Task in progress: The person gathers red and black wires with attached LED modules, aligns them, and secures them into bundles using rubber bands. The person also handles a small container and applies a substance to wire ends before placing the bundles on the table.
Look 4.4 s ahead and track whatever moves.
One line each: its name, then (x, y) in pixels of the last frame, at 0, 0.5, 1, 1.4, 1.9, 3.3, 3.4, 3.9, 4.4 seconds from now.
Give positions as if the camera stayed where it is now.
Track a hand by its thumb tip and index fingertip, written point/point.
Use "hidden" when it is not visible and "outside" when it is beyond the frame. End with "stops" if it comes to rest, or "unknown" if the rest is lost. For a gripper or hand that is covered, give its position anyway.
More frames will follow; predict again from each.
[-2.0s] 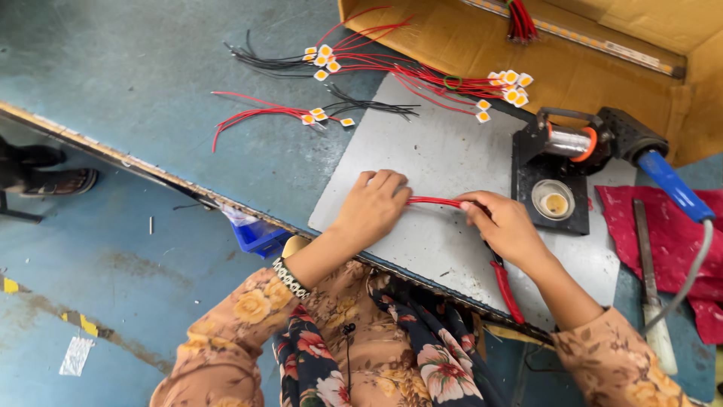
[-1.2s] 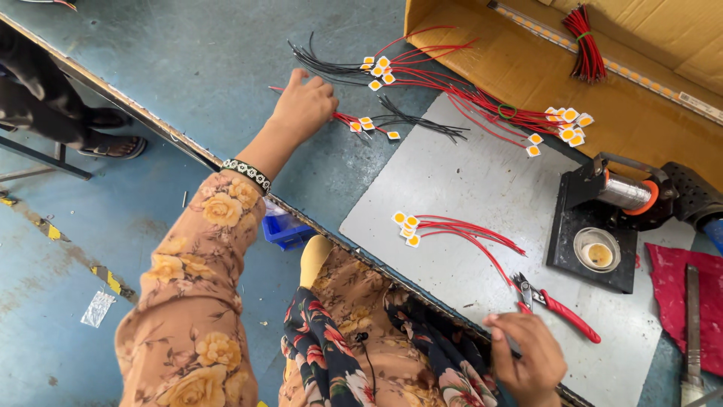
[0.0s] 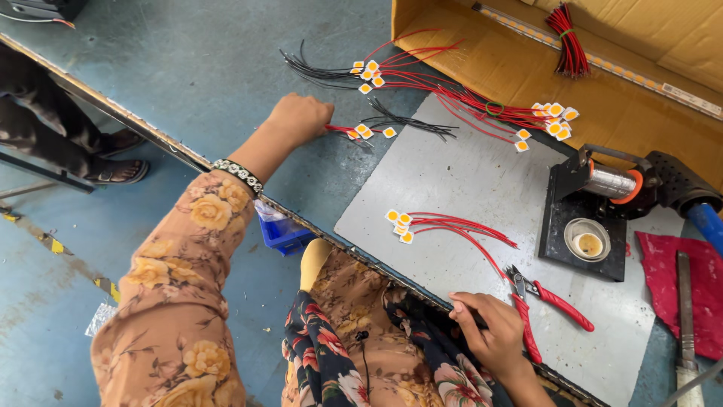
small bunch of LED modules with red wires: (330, 128) (341, 122) (354, 154) (399, 162) (470, 173) (462, 179) stops
left hand: (325, 133)/(321, 119) (331, 124)/(328, 115) (345, 161)/(344, 158) (383, 231)/(373, 216) (356, 270)/(358, 247) (245, 243)/(240, 232) (227, 241)/(223, 230) (177, 238)/(174, 228) (208, 258)/(210, 249)
right hand: (457, 303)/(454, 295) (457, 297)/(452, 288) (374, 164)/(352, 166) (396, 152)/(381, 153) (463, 178)/(465, 183) (505, 335)/(496, 297) (503, 337)/(497, 300) (458, 354)/(447, 316) (464, 394)/(449, 353)

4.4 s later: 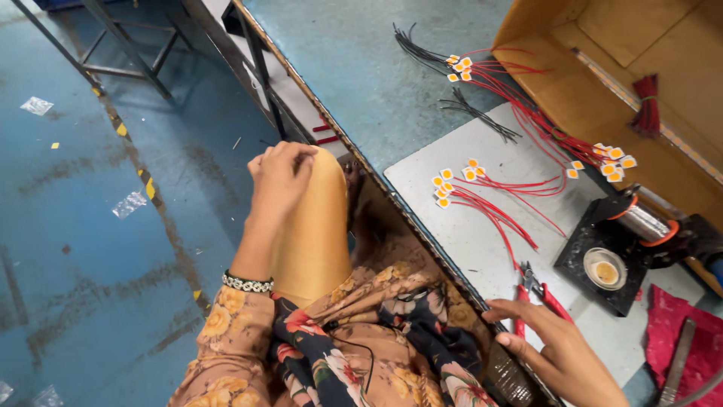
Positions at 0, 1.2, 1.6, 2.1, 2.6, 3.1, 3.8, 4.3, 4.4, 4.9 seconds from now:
single LED module with red wire: hidden hidden hidden hidden hidden hidden hidden (557, 150) (544, 158) (546, 149)
left hand: (310, 159)/(313, 152) (358, 200)/(361, 190) (334, 181)/(330, 161) (316, 163)/(308, 134) (347, 176)/(342, 164) (372, 121)/(363, 112) (345, 136)/(339, 128) (528, 139)/(535, 130) (524, 147)/(528, 140) (534, 122)/(539, 109)
right hand: (503, 338)/(495, 305) (510, 338)/(499, 321) (512, 317)/(504, 304) (506, 313)/(498, 301) (526, 259)/(520, 252) (545, 250)/(550, 244) (577, 249)/(576, 249) (588, 249)/(586, 254) (589, 251)/(587, 254) (598, 262)/(592, 264)

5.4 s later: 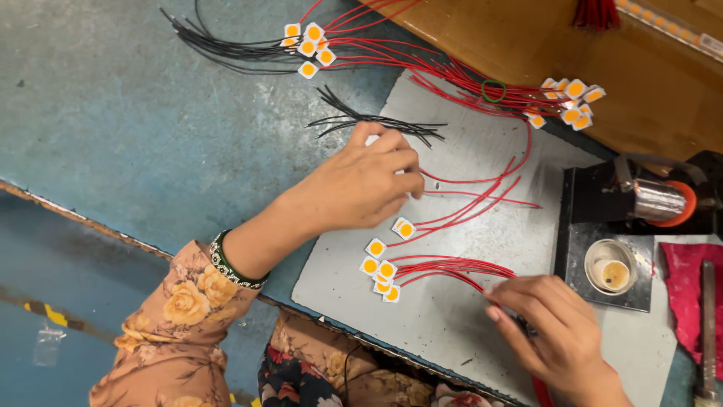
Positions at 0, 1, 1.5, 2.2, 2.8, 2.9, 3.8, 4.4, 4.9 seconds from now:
single LED module with red wire: (463, 193) (447, 178) stops
red and black wire bundle with green rubber band: (596, 11) (596, 11) outside (389, 144) (420, 362) (421, 366) (413, 369) (409, 369) (405, 376)
left hand: (400, 206)/(408, 198) (454, 105)/(461, 87) outside (367, 152)/(335, 105) outside/(352, 350) (317, 391)/(323, 344) (397, 335)/(402, 330) (404, 351)/(401, 335) (401, 347)/(395, 338)
right hand: (491, 303)/(497, 290) (552, 354)/(574, 335) unknown

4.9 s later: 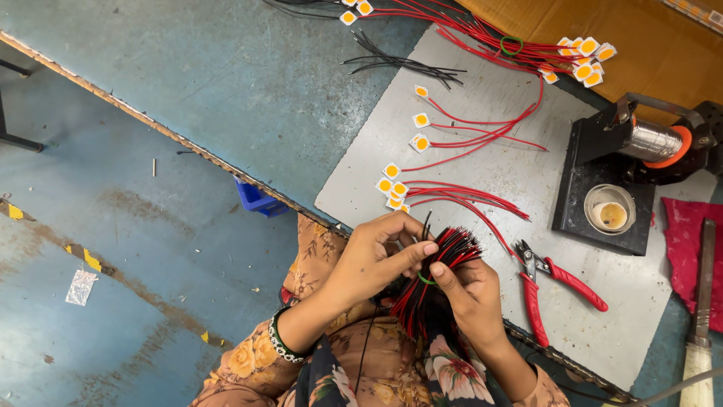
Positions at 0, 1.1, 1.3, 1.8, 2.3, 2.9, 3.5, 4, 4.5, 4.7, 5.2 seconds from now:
left hand: (432, 247)/(426, 245) (430, 249)/(427, 245) (429, 245)/(426, 239) (429, 246)/(427, 238) (424, 243)/(424, 238) (430, 250)/(439, 243) (438, 247)/(440, 237) (438, 248)/(437, 241) (439, 247)/(430, 245) stops

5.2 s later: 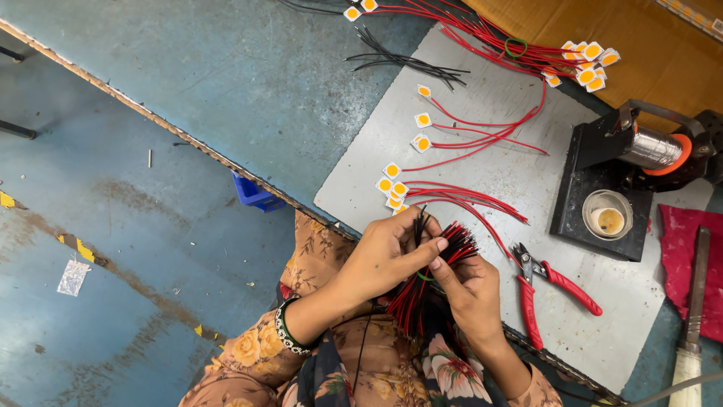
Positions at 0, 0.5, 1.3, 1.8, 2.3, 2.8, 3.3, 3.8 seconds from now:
left hand: (442, 246)/(433, 240) (435, 237)/(425, 236) (443, 247)/(444, 242) (435, 241)/(438, 241) (430, 245)/(435, 242) (423, 252)/(430, 241) (435, 260)/(424, 244) (426, 247)/(423, 239)
right hand: (434, 262)/(433, 252) (436, 260)/(432, 251) (449, 252)/(441, 241) (450, 257)/(436, 252) (441, 267)/(435, 255) (437, 265)/(435, 257) (433, 264)/(432, 255) (433, 260)/(433, 252)

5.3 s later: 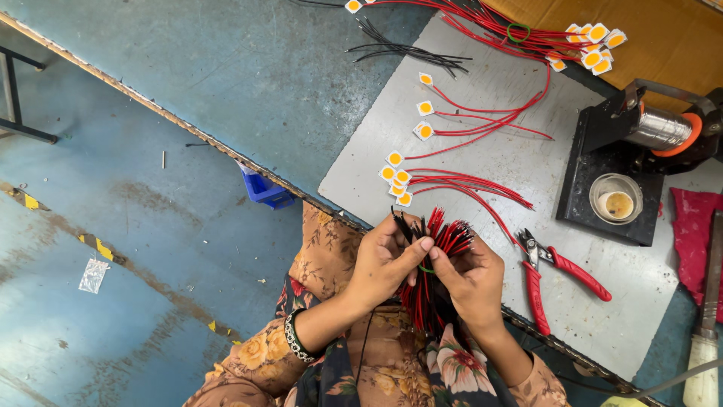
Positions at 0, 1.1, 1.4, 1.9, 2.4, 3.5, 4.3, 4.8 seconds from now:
red and black wire bundle with green rubber band: (429, 267) (440, 256) (439, 258) (435, 259) (430, 264) (433, 266) (434, 265) (443, 262)
left hand: (426, 240)/(424, 233) (440, 235)/(442, 229) (445, 249)/(435, 234) (439, 243)/(444, 235) (440, 241)/(447, 234) (441, 239)/(438, 236) (436, 235)/(432, 232) (440, 221)/(444, 223)
right hand: (435, 252)/(437, 240) (456, 245)/(455, 233) (451, 245)/(452, 237) (453, 247)/(457, 239) (450, 251)/(452, 247) (453, 246)/(455, 247) (457, 243)/(456, 243) (464, 263)/(451, 219)

